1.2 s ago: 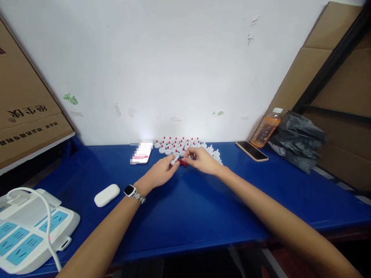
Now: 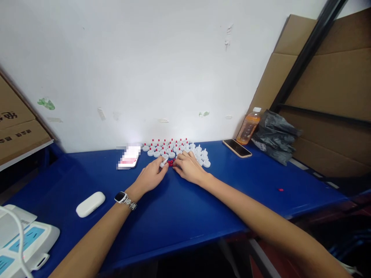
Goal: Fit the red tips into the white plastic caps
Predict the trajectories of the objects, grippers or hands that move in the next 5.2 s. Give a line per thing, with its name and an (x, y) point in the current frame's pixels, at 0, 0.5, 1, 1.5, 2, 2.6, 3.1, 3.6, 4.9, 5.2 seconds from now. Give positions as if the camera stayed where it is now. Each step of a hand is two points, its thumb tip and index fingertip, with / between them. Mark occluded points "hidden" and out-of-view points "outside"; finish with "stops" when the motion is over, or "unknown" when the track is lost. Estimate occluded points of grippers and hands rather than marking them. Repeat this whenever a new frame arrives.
white plastic nozzle cap: (163, 163) (167, 164) (170, 166) (172, 166) (173, 168) (194, 142) (192, 139) (194, 144) hidden hidden
white plastic nozzle cap: hidden hidden hidden hidden hidden hidden hidden (199, 152) (173, 164) (173, 165)
small red tip: hidden (178, 158) (176, 160) (176, 161) (176, 162) (196, 136) (193, 134) (194, 138) hidden hidden
left hand: (169, 165)/(165, 168) (172, 165)/(168, 170) (175, 168)/(171, 172) (176, 169)/(173, 172) (178, 169)/(174, 173) (188, 169)/(185, 171) (193, 173)/(186, 180) (193, 174)/(186, 180) (179, 167)/(173, 171) (180, 167)/(175, 172)
right hand: (174, 168)/(176, 167) (180, 162)/(177, 158) (179, 158)/(179, 159) (177, 160)/(179, 161) (175, 163)/(179, 165) (196, 137)/(196, 138) (193, 137)/(192, 138) (203, 149)/(203, 151) (186, 165)/(187, 165) (185, 163)/(185, 164)

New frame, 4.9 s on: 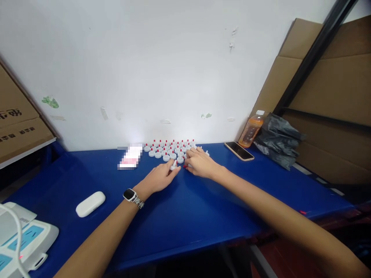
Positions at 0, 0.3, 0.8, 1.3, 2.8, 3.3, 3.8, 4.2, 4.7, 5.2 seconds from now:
white plastic nozzle cap: (174, 165) (175, 166) (180, 168) (182, 170) (201, 144) (199, 142) hidden hidden hidden hidden
white plastic nozzle cap: hidden hidden hidden hidden hidden hidden (194, 145) (194, 142) (178, 162) (173, 162)
small red tip: (185, 167) (185, 164) (185, 158) (183, 162) (204, 140) (201, 138) hidden hidden hidden hidden
left hand: (181, 168)/(174, 172) (181, 169)/(176, 173) (187, 172)/(183, 173) (188, 174)/(184, 174) (195, 178)/(193, 171) (196, 181)/(195, 181) (193, 178)/(192, 180) (189, 172)/(187, 173) (183, 165)/(181, 167) (177, 164)/(174, 169)
right hand: (187, 167)/(188, 167) (187, 165)/(186, 165) (184, 160)/(185, 161) (184, 161)/(184, 163) (203, 141)/(204, 142) (201, 140)/(199, 140) (194, 142)/(196, 143) (196, 139)/(196, 140) (183, 156)/(183, 162) (181, 166)/(183, 164)

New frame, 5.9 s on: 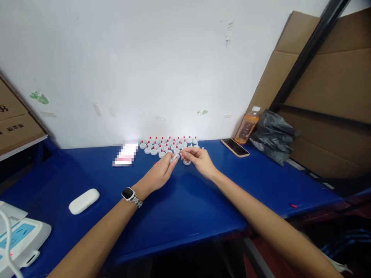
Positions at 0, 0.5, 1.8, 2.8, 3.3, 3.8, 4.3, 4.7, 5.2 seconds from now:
white plastic nozzle cap: (174, 158) (177, 165) (191, 140) hidden hidden hidden hidden hidden hidden
white plastic nozzle cap: hidden hidden hidden (190, 145) (190, 143) (175, 162) (174, 167) stops
small red tip: (181, 154) (179, 159) (192, 134) hidden hidden hidden hidden hidden hidden
left hand: (177, 161)/(177, 163) (181, 168)/(180, 167) (186, 173)/(185, 175) (186, 174)/(185, 176) (181, 164)/(179, 162) (179, 166)/(177, 168) (179, 169)/(176, 172) stops
right hand: (182, 153)/(181, 154) (180, 159)/(182, 162) (192, 137)/(191, 138) (190, 140)/(190, 140) (192, 140)/(192, 142) (182, 154)/(181, 158) (179, 154)/(179, 154) (178, 155)/(179, 154) (183, 148)/(185, 149)

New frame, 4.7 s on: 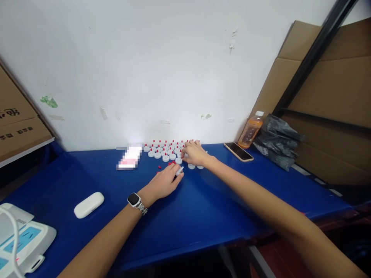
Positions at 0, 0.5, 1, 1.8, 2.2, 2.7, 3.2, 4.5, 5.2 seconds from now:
white plastic nozzle cap: (179, 171) (180, 171) (180, 166) (180, 164) (181, 165) (183, 169) (202, 146) hidden hidden
white plastic nozzle cap: hidden hidden hidden hidden hidden hidden hidden (199, 147) (188, 147)
small red tip: hidden (189, 152) (187, 159) (185, 159) (185, 161) (186, 164) (205, 142) hidden hidden
left hand: (184, 174)/(182, 176) (184, 173)/(181, 176) (184, 170)/(183, 170) (183, 168)/(181, 169) (184, 169)/(184, 169) (188, 171)/(188, 166) (192, 175)/(188, 158) (194, 174)/(184, 182) (184, 164)/(182, 164)
right hand: (183, 159)/(183, 158) (188, 152)/(190, 153) (187, 161)/(189, 161) (186, 160)/(186, 162) (187, 161)/(188, 162) (187, 164)/(190, 166) (203, 142)/(205, 144) (198, 142)/(198, 142) (189, 143)/(189, 145)

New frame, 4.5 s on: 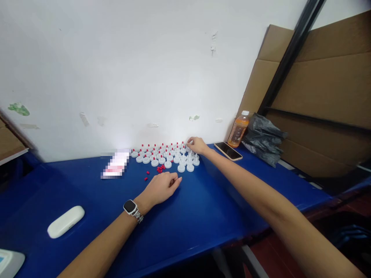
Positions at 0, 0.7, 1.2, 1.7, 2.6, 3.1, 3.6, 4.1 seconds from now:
white plastic nozzle cap: (189, 150) (176, 150) (168, 174) (168, 176) (167, 172) (169, 172) (162, 171) (161, 173)
small red tip: hidden hidden hidden hidden (173, 159) (170, 166) (164, 170) (163, 171)
left hand: (182, 179)/(172, 187) (171, 169)/(169, 168) (172, 175)/(170, 179) (173, 176)/(170, 180) (174, 173)/(171, 177) (174, 174)/(174, 174) (171, 173)/(170, 168) (168, 181)/(169, 168)
right hand: (187, 145)/(187, 144) (177, 146)/(177, 148) (173, 157)/(173, 160) (172, 161)/(173, 161) (173, 159)/(175, 161) (168, 164)/(172, 168) (163, 171)/(169, 173) (163, 172)/(166, 175)

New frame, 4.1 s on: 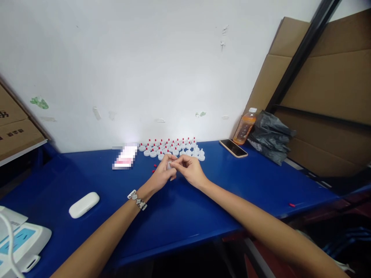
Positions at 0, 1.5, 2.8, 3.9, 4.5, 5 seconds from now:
white plastic nozzle cap: (169, 165) (183, 144) hidden hidden hidden hidden
white plastic nozzle cap: hidden hidden (182, 153) (140, 166) (143, 167) (151, 167)
small red tip: (171, 163) (185, 139) hidden hidden hidden hidden
small red tip: (155, 165) (155, 165) (155, 165) (155, 165) (155, 165) (163, 165)
left hand: (176, 173)/(176, 161) (183, 168)/(182, 175) (184, 169)/(183, 177) (146, 166)/(141, 173) (151, 168)/(144, 174) (158, 169)/(152, 175)
right hand: (171, 163)/(174, 167) (186, 141)/(186, 143) (182, 150)/(183, 150) (155, 173)/(154, 170) (160, 176)/(158, 177) (166, 177)/(165, 179)

